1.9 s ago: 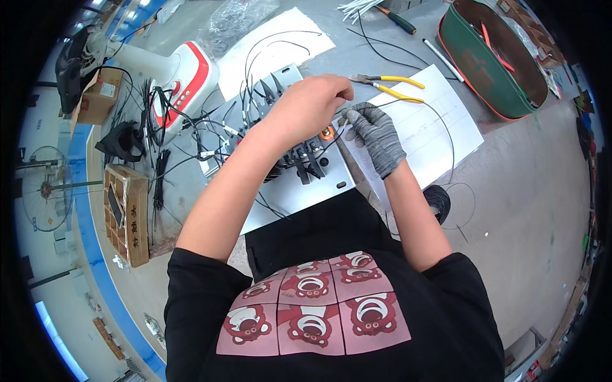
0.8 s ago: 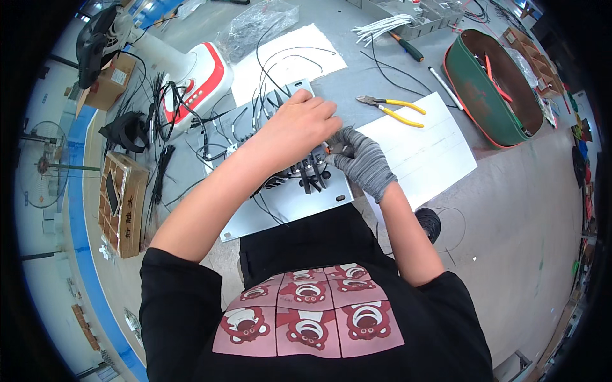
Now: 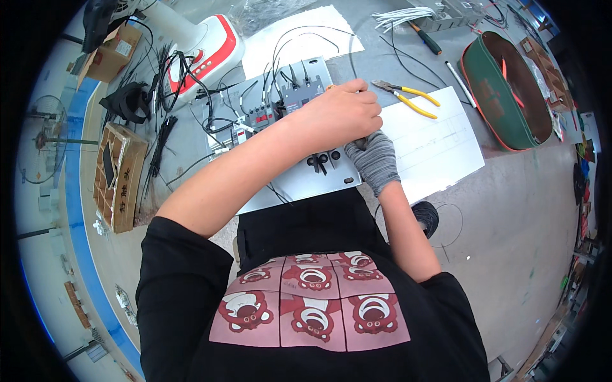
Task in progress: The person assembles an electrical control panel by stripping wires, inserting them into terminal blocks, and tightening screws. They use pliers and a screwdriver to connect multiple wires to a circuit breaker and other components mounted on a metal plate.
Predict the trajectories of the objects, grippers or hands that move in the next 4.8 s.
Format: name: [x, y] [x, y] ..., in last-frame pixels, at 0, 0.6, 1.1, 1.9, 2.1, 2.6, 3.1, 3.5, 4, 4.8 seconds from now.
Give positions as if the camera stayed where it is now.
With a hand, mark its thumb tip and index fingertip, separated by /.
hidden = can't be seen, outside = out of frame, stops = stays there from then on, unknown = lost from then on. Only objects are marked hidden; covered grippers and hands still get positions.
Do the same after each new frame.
long thin black wire: [351, 53] [370, 60] [435, 129] [433, 142] [433, 137] [436, 131] [438, 132] hidden hidden hidden
black wire bundle with white sleeves: [220, 148] [220, 148] [220, 148] [252, 140] [249, 128] [236, 163] stops
left hand: [357, 124]/[363, 122] [354, 122]/[364, 117] [245, 244]/[247, 231] [282, 172]/[292, 157] [280, 177]/[291, 162] [280, 206]/[286, 190] [155, 170]/[153, 165] [100, 153]/[99, 150] [126, 137]/[124, 134] [127, 129]/[125, 124]
right hand: [347, 144]/[354, 141] [348, 141]/[353, 133] [354, 141]/[357, 136] [354, 146]/[358, 143] [353, 147]/[358, 142] [372, 142]/[378, 138] [379, 138]/[386, 134] [396, 142]/[397, 132] [389, 154]/[393, 150] [401, 164]/[405, 159]

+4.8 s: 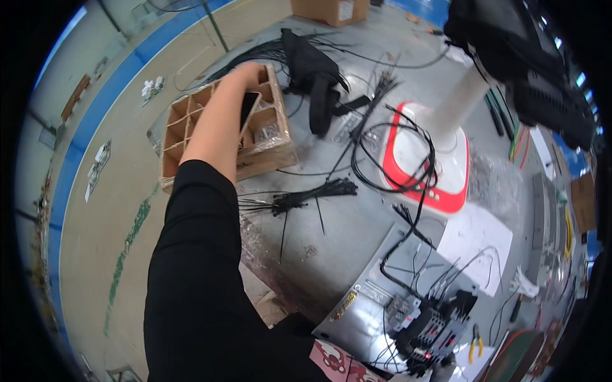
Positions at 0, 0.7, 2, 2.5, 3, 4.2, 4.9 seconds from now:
left hand: [261, 90]/[263, 80] [253, 91]/[257, 88] outside outside outside stops
right hand: [433, 358]/[437, 357] [439, 347]/[446, 339] outside outside outside stops

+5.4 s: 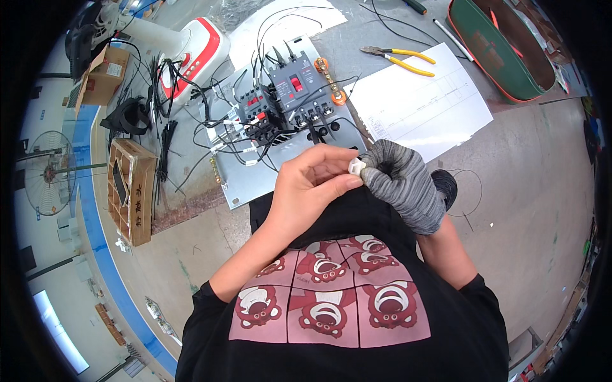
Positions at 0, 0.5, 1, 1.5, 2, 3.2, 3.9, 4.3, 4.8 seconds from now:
long thin black wire: [357, 130] [357, 130] [357, 130] [357, 130] [357, 130] [366, 146] [359, 142] [361, 151] [363, 150]
white adhesive cable tie mount: [357, 167] [355, 168] [357, 145] [346, 146] [345, 114] [351, 117] [354, 120] stops
pale yellow backing paper: hidden [371, 169] [415, 139] hidden hidden hidden hidden hidden hidden
left hand: [356, 181]/[355, 155] [349, 171]/[358, 152] [355, 158]/[355, 135] [345, 160]/[348, 136] [342, 124]/[345, 105] [333, 166]/[339, 137] [357, 171]/[369, 150] [356, 170]/[359, 157] [357, 167]/[361, 155]
right hand: [360, 170]/[362, 170] [383, 167]/[384, 161] [422, 147]/[418, 135] [454, 165]/[454, 160] [375, 117]/[374, 115] [354, 113]/[359, 120] [359, 117]/[363, 122] stops

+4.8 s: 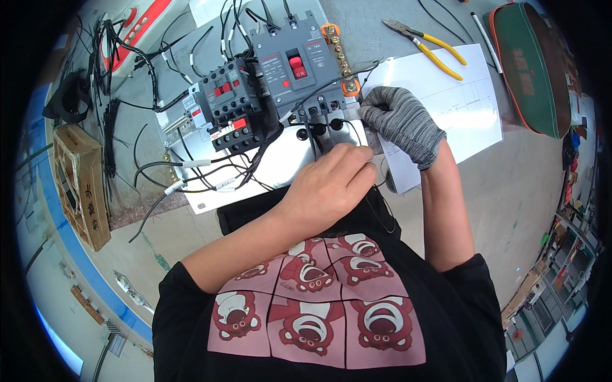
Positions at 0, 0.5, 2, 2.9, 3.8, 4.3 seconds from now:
long thin black wire: [368, 160] [370, 160] [372, 159] [388, 151] [380, 154] [377, 158]
white adhesive cable tie mount: [353, 112] [350, 112] [351, 110] [353, 110] [355, 96] [355, 96]
left hand: [358, 181]/[367, 170] [358, 181]/[368, 169] [358, 178]/[369, 167] [371, 180]/[390, 144] [352, 167]/[351, 121] [342, 159]/[351, 112]
right hand: [360, 110]/[365, 114] [357, 111]/[362, 110] [362, 104]/[390, 98] [359, 112]/[355, 103] [373, 99]/[361, 89] [369, 101]/[362, 91]

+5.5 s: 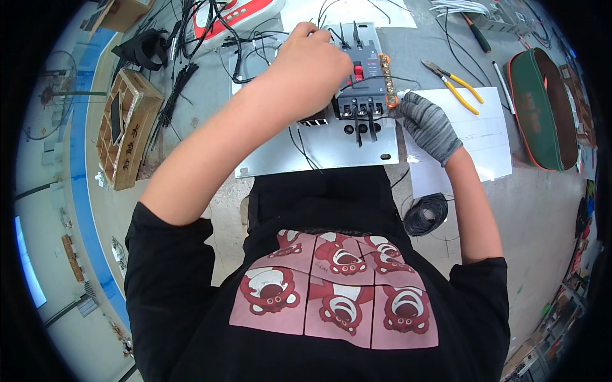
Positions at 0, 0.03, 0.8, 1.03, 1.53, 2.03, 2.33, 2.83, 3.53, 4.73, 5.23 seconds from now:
long thin black wire: [404, 175] [405, 175] [403, 178] [403, 178] [398, 167] [403, 177] [413, 104] [424, 112] [424, 112] [403, 176] [402, 181]
black wire bundle with white sleeves: [304, 119] [305, 119] [307, 102] [305, 94] [301, 80] [309, 86] [302, 86] [302, 94] [305, 97] [295, 69] [296, 76]
left hand: [325, 81]/[325, 80] [325, 81]/[325, 81] [323, 86]/[328, 88] [327, 89]/[345, 79] [356, 176]/[341, 128] [360, 178]/[341, 125] [261, 145]/[276, 134] [251, 92]/[281, 75] [278, 81]/[311, 67] [299, 104]/[300, 83] [291, 116]/[289, 105]
right hand: [403, 119]/[394, 108] [403, 119]/[394, 109] [405, 121]/[392, 110] [403, 122]/[393, 112] [404, 123]/[393, 116] [408, 127]/[400, 121] [412, 134]/[401, 125] [415, 143]/[411, 134] [415, 143]/[411, 134] [406, 122]/[395, 109] [404, 122]/[395, 109]

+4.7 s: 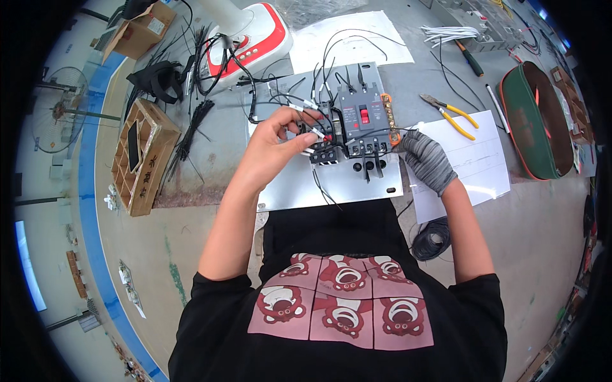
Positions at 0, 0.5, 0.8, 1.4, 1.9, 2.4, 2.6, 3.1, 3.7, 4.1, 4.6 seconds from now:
long thin black wire: [408, 205] [408, 210] [408, 209] [406, 197] [448, 223] [455, 220] [458, 220] [457, 219] [454, 218] [437, 178] [437, 178]
black wire bundle with white sleeves: [311, 115] [312, 121] [311, 118] [300, 144] stops
small bunch of black zip ties: hidden hidden hidden hidden hidden hidden hidden [193, 140] [189, 152] [193, 151] [258, 228]
left hand: [315, 146]/[315, 126] [307, 157]/[306, 147] [305, 148]/[302, 144] [273, 168]/[268, 152] [233, 164]/[232, 158] [184, 156]/[182, 151] [171, 163]/[169, 159] [199, 145]/[195, 144] [181, 165]/[178, 161] [196, 156]/[192, 154] [243, 226]/[244, 221]
right hand: [410, 155]/[399, 144] [408, 155]/[399, 143] [405, 152]/[400, 142] [420, 150]/[413, 145] [420, 153]/[423, 149] [424, 154]/[429, 149] [426, 155]/[431, 150] [427, 152]/[432, 147] [429, 154]/[433, 147] [438, 159]/[440, 148] [294, 237]/[290, 224]

